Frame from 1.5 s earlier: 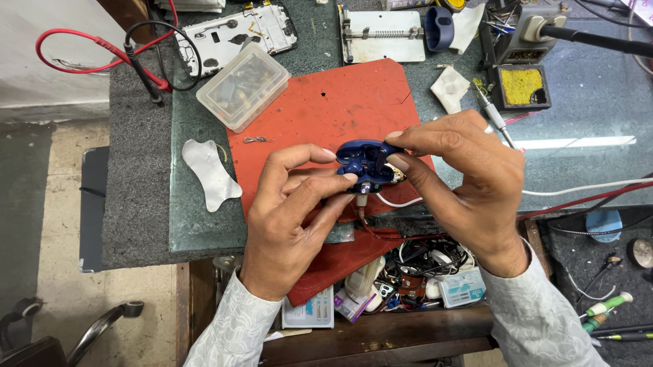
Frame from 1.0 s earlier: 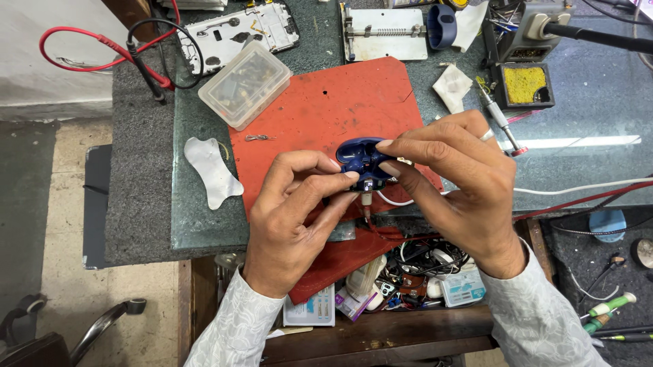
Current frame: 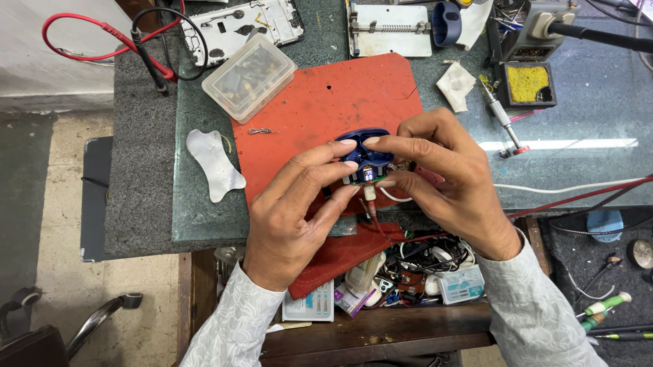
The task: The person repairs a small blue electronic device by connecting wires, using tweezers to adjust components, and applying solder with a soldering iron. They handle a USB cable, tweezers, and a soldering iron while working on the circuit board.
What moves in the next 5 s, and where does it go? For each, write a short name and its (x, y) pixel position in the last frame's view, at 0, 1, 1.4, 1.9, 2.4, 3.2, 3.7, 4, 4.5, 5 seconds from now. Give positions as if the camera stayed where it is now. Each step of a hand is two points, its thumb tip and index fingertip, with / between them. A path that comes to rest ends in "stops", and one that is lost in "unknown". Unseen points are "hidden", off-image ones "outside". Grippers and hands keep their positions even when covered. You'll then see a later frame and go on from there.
blue earbud charging case with exposed circuit board: (364, 156) (367, 156) (361, 169) (359, 170) (363, 165) (363, 167) (364, 168) (364, 167) (361, 170) (360, 170)
left hand: (355, 189)/(349, 167) (340, 174)/(345, 153) (346, 184)/(348, 160) (347, 184)/(345, 164) (348, 185)/(346, 157) (355, 194)/(335, 133) (357, 195)/(340, 139) (355, 198)/(347, 145) (351, 192)/(348, 151) (346, 191)/(349, 152)
right hand: (387, 175)/(375, 141) (397, 171)/(378, 146) (383, 190)/(367, 161) (388, 185)/(365, 161) (391, 184)/(373, 154) (388, 181)/(384, 125) (386, 182)/(381, 142) (384, 180)/(382, 141) (379, 184)/(375, 146) (380, 183)/(376, 148)

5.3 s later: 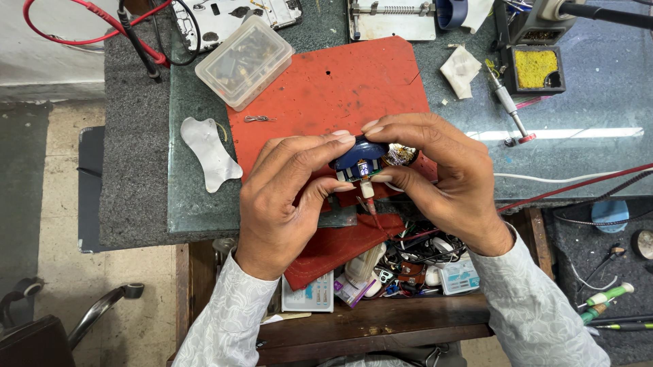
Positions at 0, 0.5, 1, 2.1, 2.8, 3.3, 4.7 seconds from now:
blue earbud charging case with exposed circuit board: (359, 159) (348, 145) (331, 131) (332, 134) (339, 141) (338, 135) (340, 140)
red USB cable with white plug: (371, 205) (370, 197) (366, 167) (369, 164) stops
left hand: (343, 181)/(347, 139) (342, 170)/(331, 124) (335, 159)/(312, 119) (331, 154)/(311, 123) (339, 159)/(319, 127) (340, 163)/(314, 124) (343, 173)/(316, 134)
right hand: (381, 172)/(377, 135) (387, 169)/(394, 121) (365, 170)/(355, 140) (367, 174)/(369, 152) (368, 171)/(370, 151) (369, 169)/(374, 153) (364, 171)/(373, 153)

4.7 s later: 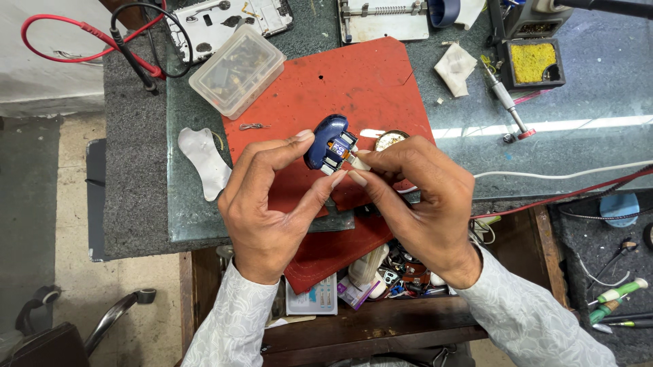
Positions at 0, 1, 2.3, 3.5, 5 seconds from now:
blue earbud charging case with exposed circuit board: (331, 144) (342, 151) (353, 173) (331, 178) (316, 144)
red USB cable with white plug: (362, 164) (378, 164) (386, 178) (602, 226) (346, 190)
left hand: (336, 177)/(305, 139) (339, 173)/(319, 138) (351, 186)/(344, 157) (354, 191)/(362, 158) (323, 175)/(332, 136)
right hand: (356, 174)/(364, 155) (381, 173)/(396, 151) (382, 164)/(370, 151) (527, 277)/(516, 256) outside

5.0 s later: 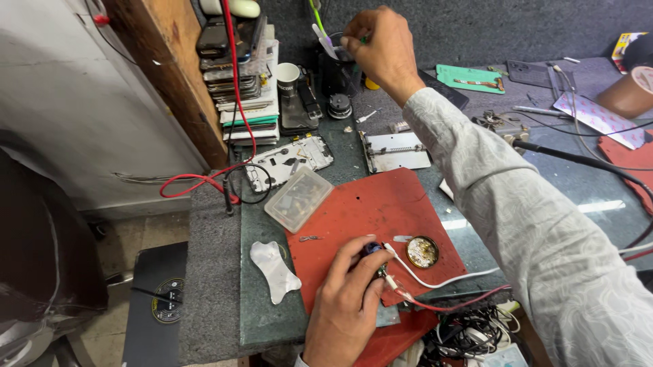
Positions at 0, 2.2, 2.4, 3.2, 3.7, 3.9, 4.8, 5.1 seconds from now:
blue earbud charging case with exposed circuit board: (374, 257) (349, 209) (343, 193) (525, 163) outside outside outside outside
red USB cable with white plug: (402, 294) hidden hidden hidden outside (646, 260) outside outside
left hand: (380, 281)/(388, 251) (371, 197)/(371, 178) (364, 178)/(362, 162) (530, 166)/(500, 92) outside outside outside outside

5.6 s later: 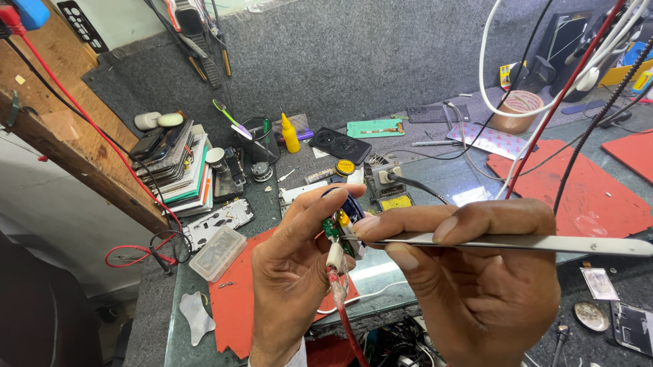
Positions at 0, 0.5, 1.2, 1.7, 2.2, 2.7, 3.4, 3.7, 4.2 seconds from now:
blue earbud charging case with exposed circuit board: (343, 219) (338, 212) (277, 225) (273, 225) (273, 231) (307, 217) (299, 285) (313, 297) (319, 299)
red USB cable with white plug: (334, 277) (332, 271) (444, 260) (445, 265) (453, 273) (293, 261) (330, 298) (341, 307) (344, 315)
long metal tweezers: (505, 243) (499, 230) (414, 231) (435, 228) (451, 223) (480, 181) (364, 282) (353, 314) (369, 316)
left hand: (355, 259)/(342, 189) (338, 252)/(337, 186) (263, 204)/(283, 201) (263, 198)/(285, 199) (258, 206)/(276, 194) (295, 249)/(296, 190) (319, 300)/(304, 263) (329, 315)/(312, 272) (334, 318)/(319, 275)
right hand: (404, 238)/(459, 221) (395, 236)/(441, 222) (368, 240)/(401, 225) (402, 237)/(418, 221) (418, 231)/(443, 208) (451, 205)/(414, 191) (337, 312)/(338, 284) (344, 314)/(342, 301) (350, 326)/(346, 307)

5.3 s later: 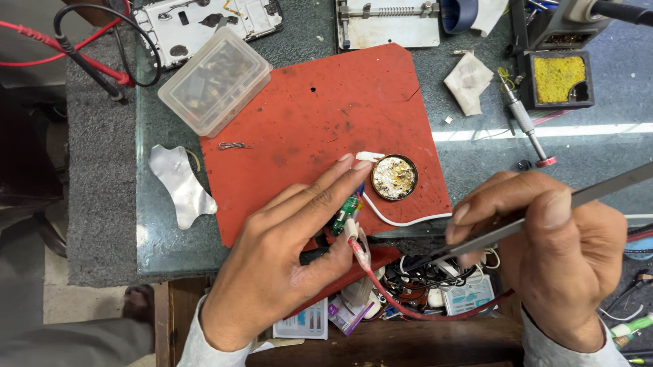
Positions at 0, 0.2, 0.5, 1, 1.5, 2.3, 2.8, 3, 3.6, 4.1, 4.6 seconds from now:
blue earbud charging case with exposed circuit board: (347, 209) (341, 215) (339, 198) (327, 215) (342, 200) (342, 198) (336, 203) (335, 200) stops
red USB cable with white plug: (357, 250) (355, 258) (349, 234) (340, 246) (342, 230) (358, 235) stops
long metal tweezers: (536, 216) (529, 197) (502, 227) (473, 261) (485, 225) (474, 254) (456, 237) stops
left hand: (351, 245)/(360, 164) (344, 241)/(347, 169) (338, 229)/(338, 168) (334, 244)/(333, 181) (336, 229)/(342, 171) (346, 223)/(348, 164) (342, 231)/(341, 170) (342, 231)/(342, 172) (342, 233)/(346, 177) stops
right hand: (558, 199)/(480, 213) (511, 206)/(496, 193) (536, 280)/(537, 259) (442, 284)/(439, 273) (400, 218)/(429, 197) (394, 227)/(407, 210) (389, 220)/(395, 208) (387, 220)/(392, 208) (382, 217)/(393, 207) (390, 220)/(397, 211) (390, 220)/(399, 213)

